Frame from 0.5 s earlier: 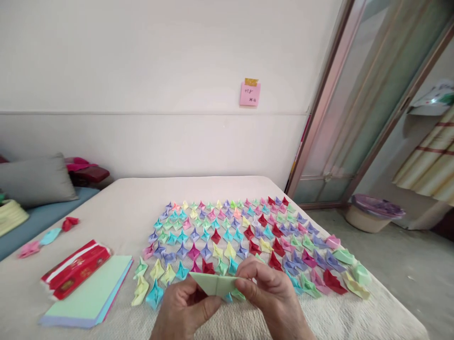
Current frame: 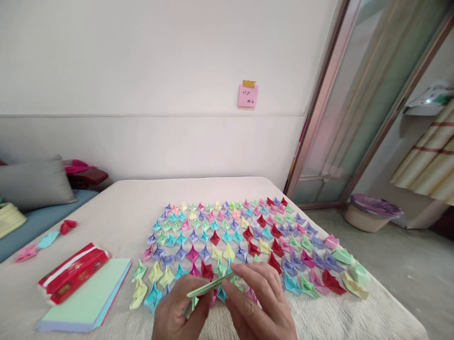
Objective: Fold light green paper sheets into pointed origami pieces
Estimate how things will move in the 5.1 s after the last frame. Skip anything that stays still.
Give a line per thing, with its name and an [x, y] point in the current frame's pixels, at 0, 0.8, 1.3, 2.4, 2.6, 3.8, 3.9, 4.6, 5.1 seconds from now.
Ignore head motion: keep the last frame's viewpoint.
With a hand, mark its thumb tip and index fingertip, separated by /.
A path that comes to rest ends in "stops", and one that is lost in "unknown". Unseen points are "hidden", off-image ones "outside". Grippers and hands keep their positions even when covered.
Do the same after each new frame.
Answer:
light green folded origami paper: [211, 285] [214, 290] [214, 298] [223, 310] [222, 309] [220, 298] [220, 299] [219, 309] [218, 310]
left hand: [213, 290]/[215, 293] [211, 294]/[213, 298] [210, 296]/[215, 299] [222, 302]/[221, 311] [222, 301]/[216, 309] [217, 301]/[214, 315] [218, 304]/[213, 315] [215, 294]/[214, 301] [215, 289]/[213, 302]
right hand: [237, 289]/[226, 287] [227, 301]/[219, 291] [229, 297]/[222, 299] [227, 299]/[231, 303] [225, 298]/[233, 303] [229, 302]/[239, 316] [230, 299]/[239, 308] [230, 302]/[235, 303] [230, 301]/[232, 305]

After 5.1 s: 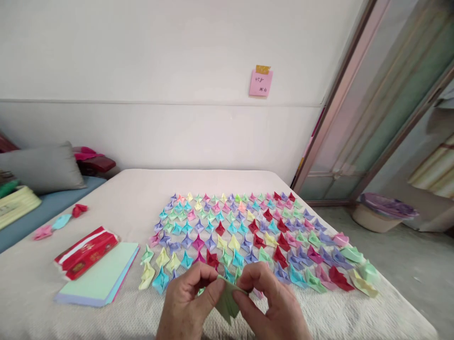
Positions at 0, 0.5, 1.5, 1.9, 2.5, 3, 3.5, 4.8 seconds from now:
light green folded origami paper: [228, 297] [230, 292] [222, 281] [219, 279] [223, 270] [221, 270] [223, 276] [229, 282]
left hand: [224, 277]/[221, 290] [228, 278]/[230, 294] [219, 267]/[213, 288] [217, 264]/[215, 281] [225, 273]/[221, 290] [223, 275]/[222, 286] [226, 277]/[224, 282] [228, 289]/[221, 285]
right hand: [239, 290]/[242, 294] [240, 284]/[246, 279] [216, 299]/[213, 304] [217, 290]/[225, 303] [223, 280]/[225, 296] [232, 281]/[233, 272] [231, 292]/[230, 263] [238, 287]/[233, 284]

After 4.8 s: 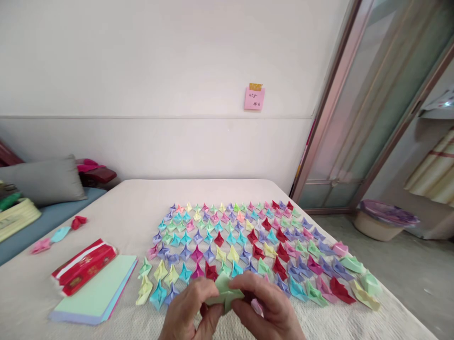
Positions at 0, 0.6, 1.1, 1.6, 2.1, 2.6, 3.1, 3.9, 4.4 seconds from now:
light green folded origami paper: [225, 293] [220, 295] [224, 293] [221, 289] [223, 281] [221, 285] [221, 290] [216, 294] [220, 281]
left hand: [224, 300]/[217, 296] [223, 293]/[219, 302] [218, 289]/[218, 292] [211, 288]/[213, 302] [221, 297]/[214, 269] [212, 279]/[209, 265] [209, 279]/[203, 259] [202, 272]/[195, 262] [217, 281]/[199, 263]
right hand: [233, 297]/[228, 294] [221, 296]/[226, 299] [228, 295]/[232, 301] [229, 305]/[226, 304] [233, 298]/[225, 298] [232, 303]/[221, 300] [233, 310]/[220, 310] [231, 314]/[212, 315] [236, 303]/[219, 295]

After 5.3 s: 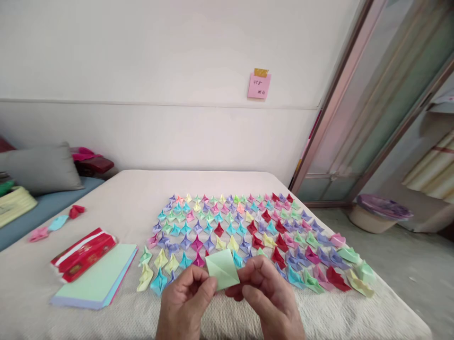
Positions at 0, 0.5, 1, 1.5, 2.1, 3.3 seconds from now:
light green folded origami paper: [223, 270] [225, 274] [232, 279] [227, 289] [231, 274] [235, 283]
left hand: [216, 274]/[211, 293] [218, 277]/[205, 287] [227, 277]/[216, 266] [219, 271]/[215, 297] [222, 269]/[223, 291] [220, 267]/[229, 276]
right hand: [239, 279]/[245, 279] [231, 277]/[245, 283] [227, 279]/[225, 286] [220, 290]/[218, 301] [225, 274]/[226, 290] [240, 280]/[240, 289]

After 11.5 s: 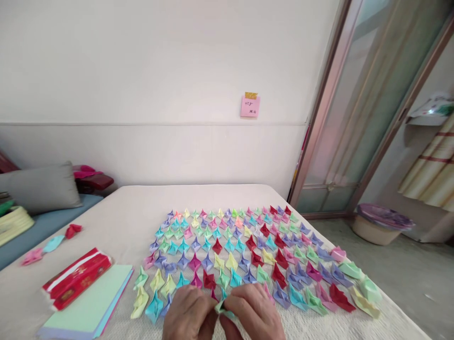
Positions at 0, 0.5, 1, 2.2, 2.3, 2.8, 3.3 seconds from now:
light green folded origami paper: [223, 309] [228, 309] [223, 319] [223, 308] [223, 315] [216, 314] [223, 297]
right hand: [227, 306]/[223, 312] [230, 314]/[230, 319] [233, 328]/[228, 322] [226, 314]/[233, 302] [223, 319]/[230, 301] [215, 318]/[221, 323] [224, 298]/[228, 317]

